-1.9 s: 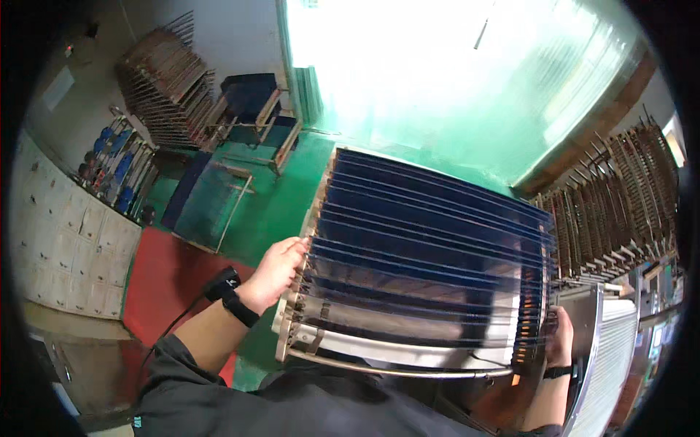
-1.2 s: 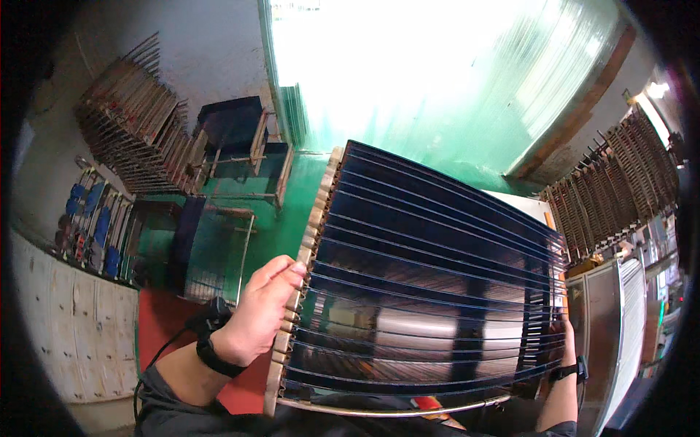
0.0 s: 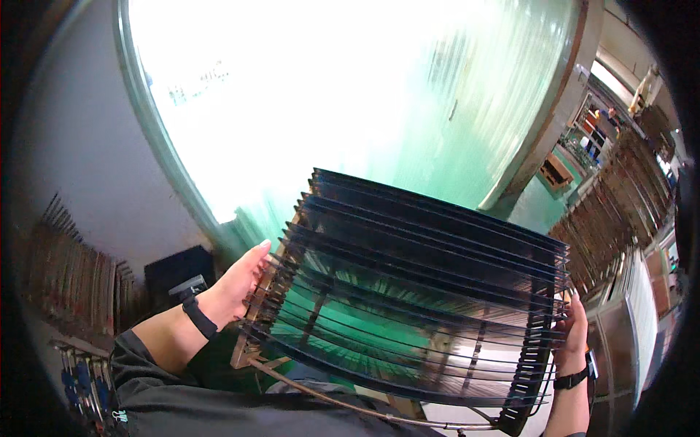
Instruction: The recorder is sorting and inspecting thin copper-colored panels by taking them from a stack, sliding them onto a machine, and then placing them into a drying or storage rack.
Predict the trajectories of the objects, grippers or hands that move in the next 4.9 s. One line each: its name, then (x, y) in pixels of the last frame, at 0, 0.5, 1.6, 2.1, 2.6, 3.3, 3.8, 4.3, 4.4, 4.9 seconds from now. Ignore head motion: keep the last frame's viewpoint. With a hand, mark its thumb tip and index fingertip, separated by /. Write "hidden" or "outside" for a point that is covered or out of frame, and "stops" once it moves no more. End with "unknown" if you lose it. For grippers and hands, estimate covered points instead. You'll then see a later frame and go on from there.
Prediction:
metal rack full of dark panels: (410, 300) (363, 215) (268, 118) (220, 98) (194, 91) (170, 89) (160, 90) (157, 97) (157, 100) (160, 122)
left hand: (269, 243)/(284, 269) (272, 205)/(282, 212) (237, 124)/(239, 134) (195, 111)/(198, 118) (169, 107)/(173, 110) (150, 101)/(153, 103) (144, 98)/(147, 99) (143, 104)/(146, 106) (143, 107)/(145, 110) (146, 128)/(146, 134)
right hand: (576, 295)/(561, 304) (490, 226)/(481, 231) (349, 100)/(345, 110) (275, 78)/(274, 85) (230, 74)/(231, 78) (194, 77)/(195, 80) (184, 78)/(185, 81) (180, 87)/(180, 89) (180, 91)/(179, 93) (181, 114)/(179, 114)

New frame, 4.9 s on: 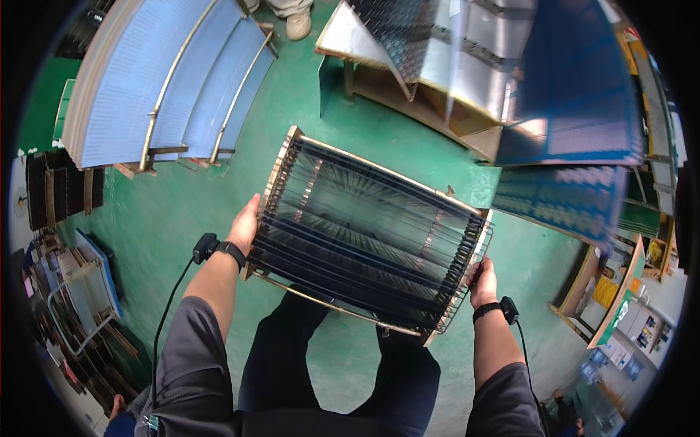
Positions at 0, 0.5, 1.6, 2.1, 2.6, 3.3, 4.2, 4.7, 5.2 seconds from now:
metal rack full of dark panels: (366, 235) (346, 222) (346, 222) (346, 222) (346, 222) (346, 222) hidden hidden hidden
left hand: (258, 194)/(262, 204) (262, 201)/(259, 206) outside outside outside outside outside outside outside
right hand: (486, 257)/(479, 266) (462, 251)/(461, 255) outside outside outside outside outside outside outside

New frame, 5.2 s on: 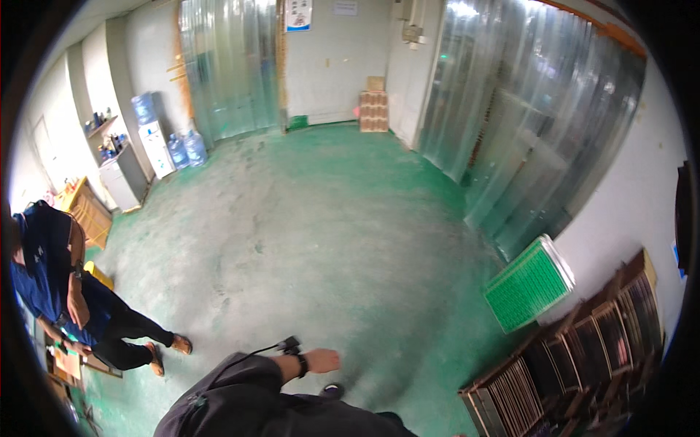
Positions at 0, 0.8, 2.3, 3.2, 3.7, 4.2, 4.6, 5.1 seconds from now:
metal rack partly filled with panels: hidden hidden (552, 251) (552, 251) (552, 251) (549, 253) (553, 254) (581, 230)
translucent plastic strip curtain: (520, 126) (520, 126) (569, 184) (531, 141) stops
left hand: (337, 367)/(330, 366) (362, 221)/(358, 225) (501, 144)/(500, 143) (553, 195)/(551, 198) (560, 216)/(557, 217) (556, 239)/(556, 242) (561, 242)/(559, 241) (591, 228)/(588, 229)
right hand: outside/(455, 431) (511, 222)/(509, 221) (562, 192)/(568, 189) (568, 219)/(575, 223) (557, 250)/(553, 254) (531, 268)/(529, 270) (536, 266)/(536, 265) (571, 224)/(568, 228)

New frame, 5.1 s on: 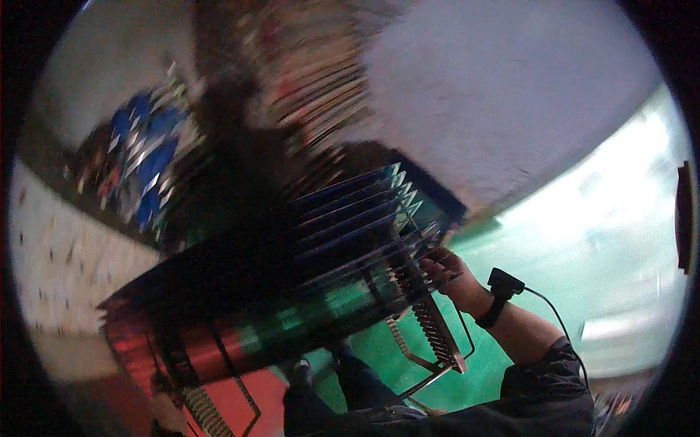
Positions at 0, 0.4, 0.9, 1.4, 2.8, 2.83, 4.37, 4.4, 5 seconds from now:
metal rack partly filled with panels: (284, 306) (498, 292) (546, 293) (547, 327) (535, 368) (535, 368) (548, 376) stops
red stool with round woven seat: outside outside outside outside outside outside (356, 415) (353, 415) hidden
left hand: (143, 366)/(155, 368) (176, 195)/(195, 202) (507, 138)/(507, 158) (553, 187)/(545, 212) (525, 291)/(520, 294) (525, 292)/(519, 294) (368, 405)/(364, 399) (363, 404)/(359, 398) outside
right hand: (426, 261)/(419, 257) (575, 326)/(568, 323) (551, 394)/(540, 395) (546, 433)/(547, 434) outside outside outside outside outside

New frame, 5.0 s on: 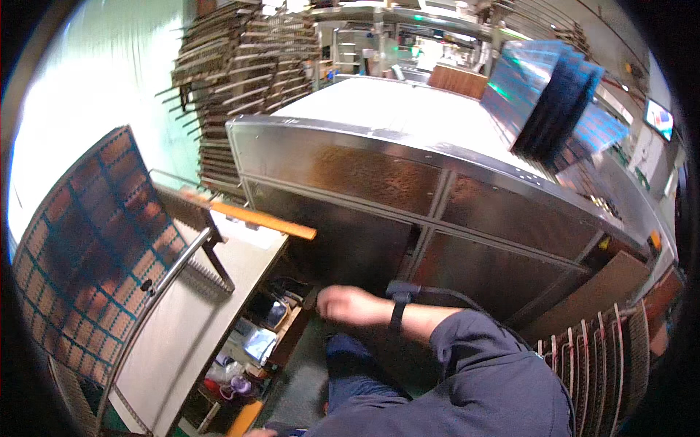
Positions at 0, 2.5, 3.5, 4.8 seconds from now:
copper panel with blue grid: hidden (107, 169) (52, 241) (60, 258)
right hand: (329, 312)/(325, 311) (341, 38)/(337, 24) (103, 88)/(102, 97) (139, 114)/(138, 123)

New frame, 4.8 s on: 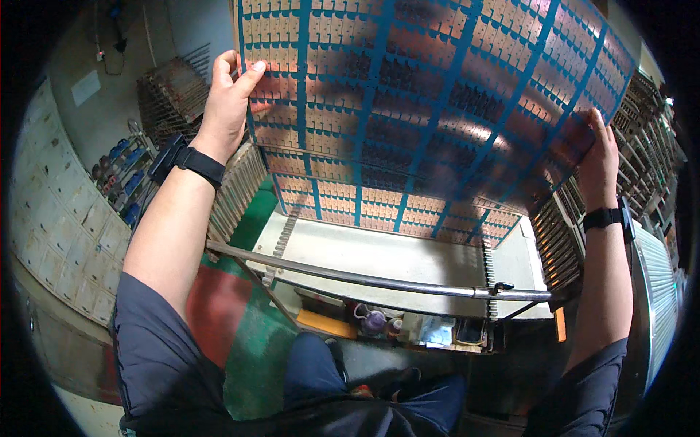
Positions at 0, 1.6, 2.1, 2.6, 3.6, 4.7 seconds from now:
copper panel with blue grid: (421, 98) (495, 140) stops
copper panel with blue grid: hidden hidden hidden hidden (426, 83) (450, 105)

